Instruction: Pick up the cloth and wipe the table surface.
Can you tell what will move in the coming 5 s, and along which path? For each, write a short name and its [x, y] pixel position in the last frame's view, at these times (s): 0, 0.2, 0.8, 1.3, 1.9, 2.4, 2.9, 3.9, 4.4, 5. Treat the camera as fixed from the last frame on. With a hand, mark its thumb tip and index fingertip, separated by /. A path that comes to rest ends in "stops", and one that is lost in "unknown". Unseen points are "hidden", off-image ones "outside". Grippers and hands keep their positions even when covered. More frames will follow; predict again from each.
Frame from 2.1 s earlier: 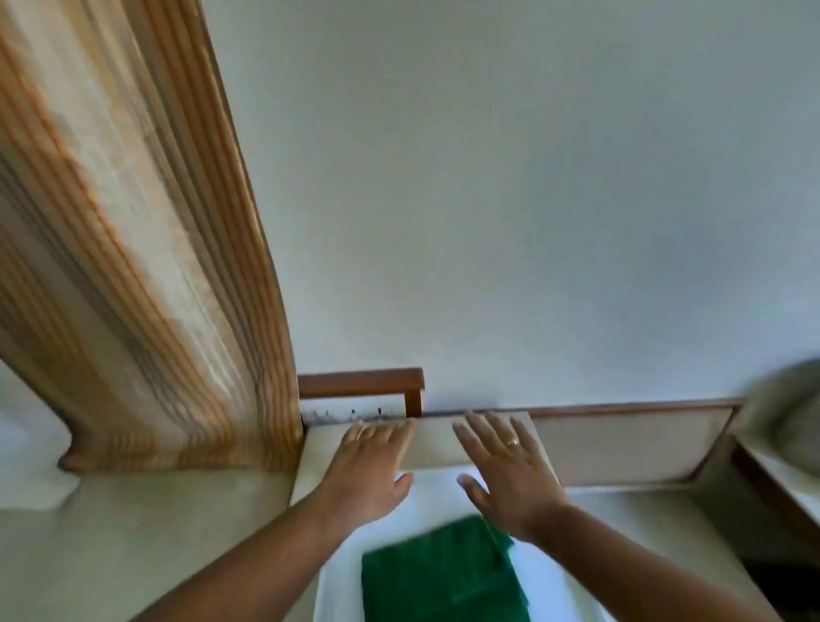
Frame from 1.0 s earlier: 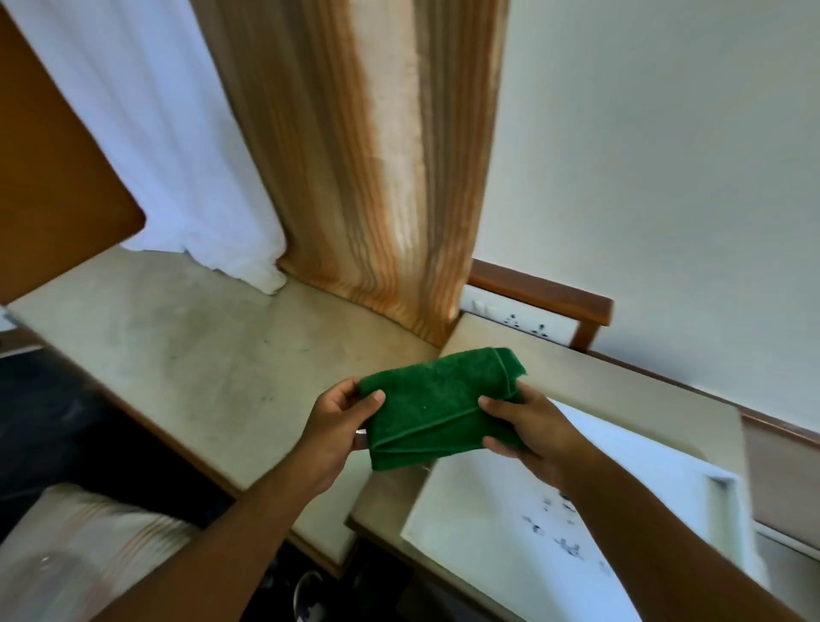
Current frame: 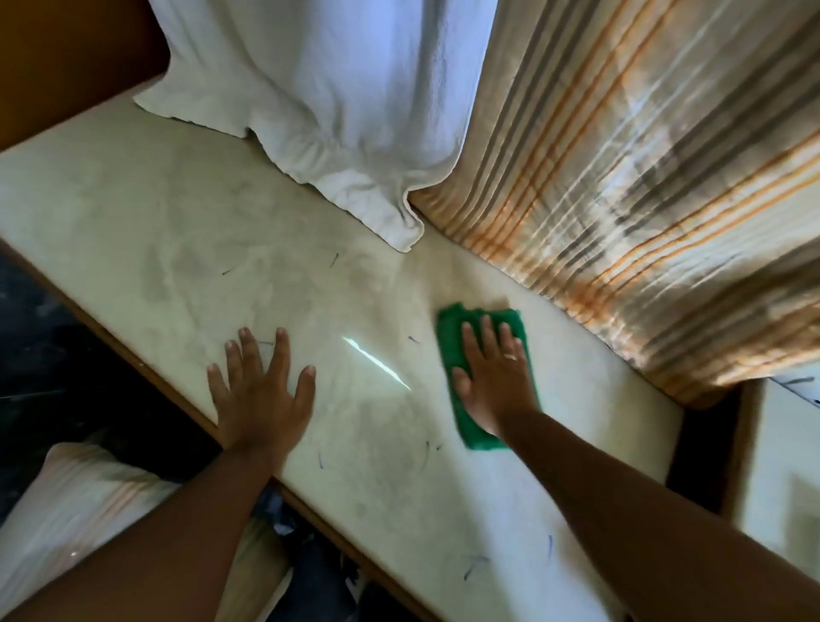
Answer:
green cloth: [487, 375] [395, 374] [392, 378] [550, 480] [583, 555] [491, 391] [331, 319] [333, 322] [251, 267] [285, 381]
left hand: [307, 371]/[277, 334] [305, 373]/[277, 336] [303, 372]/[276, 333] [305, 370]/[274, 333] [303, 374]/[276, 337] [297, 375]/[271, 337] [182, 261]/[148, 236] [181, 263]/[152, 238] stops
right hand: [455, 367]/[469, 324] [362, 376]/[369, 328] [375, 372]/[373, 332] [522, 466]/[536, 424] [563, 529]/[600, 498] [470, 369]/[503, 344] [315, 312]/[331, 279] [325, 319]/[317, 283] [236, 259]/[228, 227] [261, 398]/[252, 353]

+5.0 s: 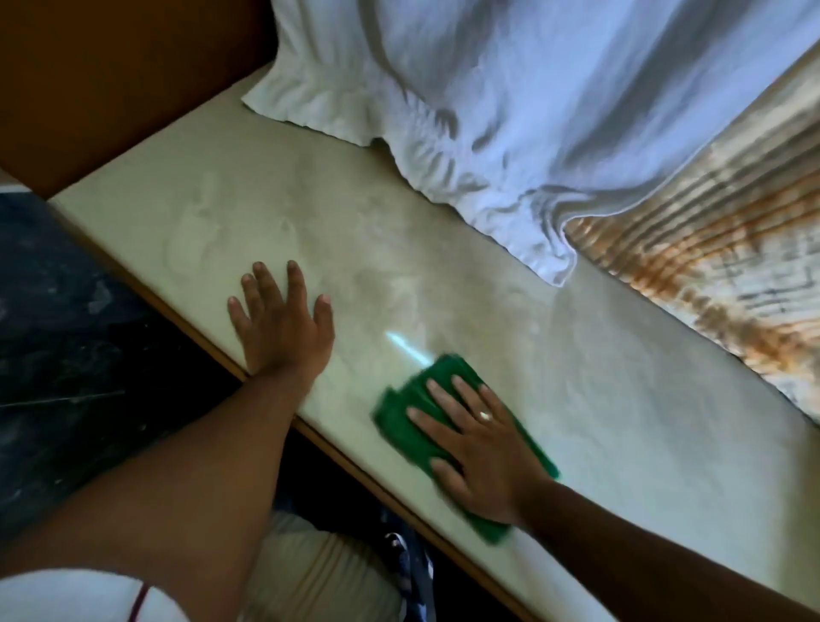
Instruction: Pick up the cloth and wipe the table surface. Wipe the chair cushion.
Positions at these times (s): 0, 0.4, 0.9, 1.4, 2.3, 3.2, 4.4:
green cloth: [464, 444] [607, 536] [572, 550] [563, 544] outside outside outside
left hand: [322, 302]/[289, 269] [324, 301]/[288, 271] [427, 399]/[399, 352] [545, 530]/[524, 503] outside outside outside
right hand: [433, 460]/[414, 406] [564, 526]/[575, 465] [542, 596]/[521, 530] [587, 584]/[593, 561] outside outside outside

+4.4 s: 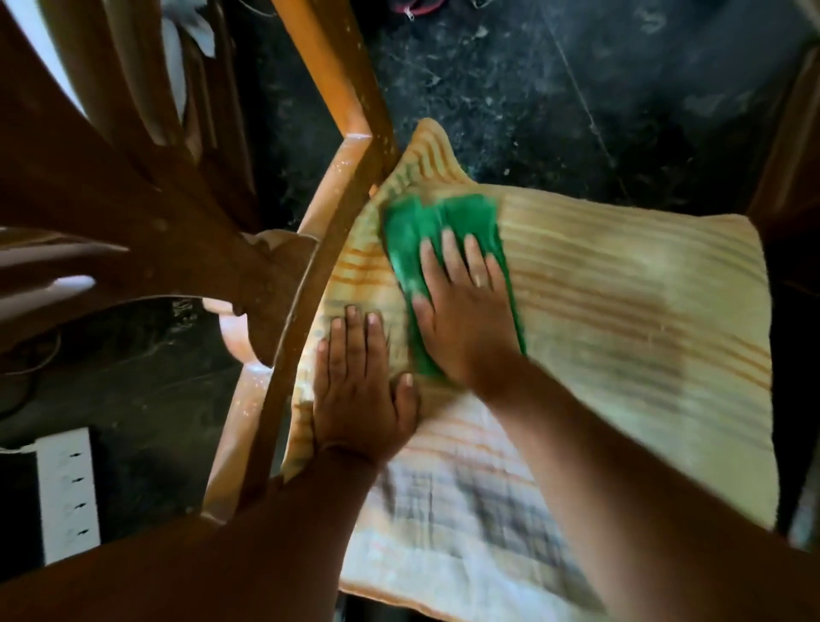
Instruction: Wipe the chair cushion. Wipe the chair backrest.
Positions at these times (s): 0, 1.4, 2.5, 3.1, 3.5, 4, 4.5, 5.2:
green cloth: [451, 280] [633, 445] [651, 462] [558, 513] [597, 257] [482, 516] [510, 560] hidden
left hand: [401, 372]/[365, 318] [465, 365]/[423, 292] [508, 261]/[492, 209] [397, 443]/[365, 376] [397, 441]/[370, 373] [399, 442]/[370, 380] [478, 553]/[430, 532] unknown
right hand: [420, 301]/[431, 250] [588, 451]/[617, 397] [600, 466]/[623, 398] [503, 540]/[510, 465] [556, 268]/[586, 221] [479, 592]/[443, 524] outside/[559, 604] unknown

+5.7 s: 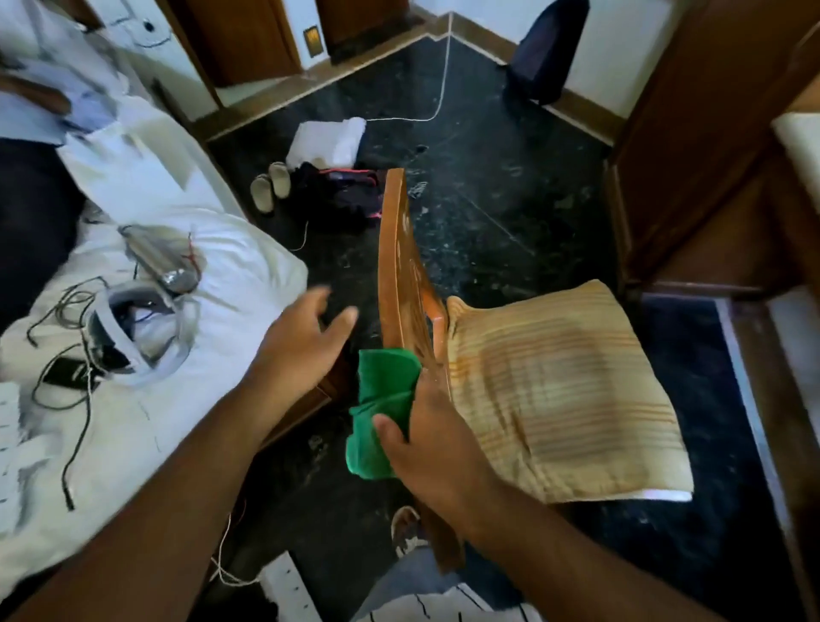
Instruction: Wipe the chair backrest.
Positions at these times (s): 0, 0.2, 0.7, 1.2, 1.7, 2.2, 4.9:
green cloth: [388, 410] [393, 347] [393, 372] [396, 391] [414, 448] [383, 269] [412, 259]
left hand: [352, 307]/[328, 288] [432, 241]/[422, 197] [426, 236]/[424, 211] [428, 243]/[432, 219] [445, 225]/[478, 205] [449, 202]/[479, 193] [422, 292]/[434, 306]
right hand: [372, 411]/[399, 373] [372, 349]/[417, 299] [385, 398]/[413, 335] [391, 409]/[422, 352] [408, 460]/[429, 425] [370, 285]/[391, 259] [473, 336]/[458, 357]

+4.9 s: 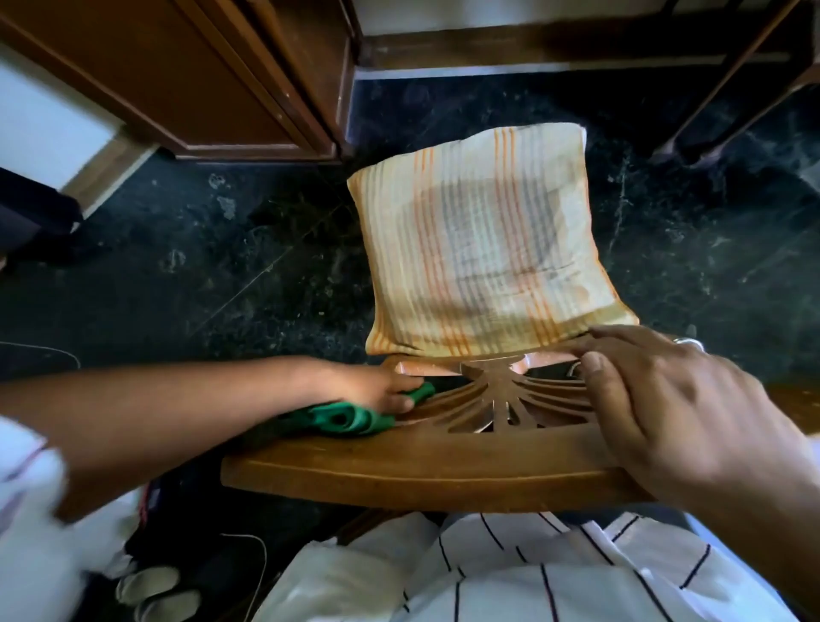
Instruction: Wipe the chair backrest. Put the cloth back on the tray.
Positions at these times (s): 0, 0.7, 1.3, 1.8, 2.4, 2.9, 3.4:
green cloth: [352, 414] [375, 376] [422, 450] outside outside outside outside
left hand: [408, 401]/[416, 381] [402, 357]/[395, 359] [504, 411]/[476, 434] outside outside outside outside
right hand: [591, 352]/[584, 370] [590, 389]/[565, 365] [704, 367]/[630, 309] outside unknown

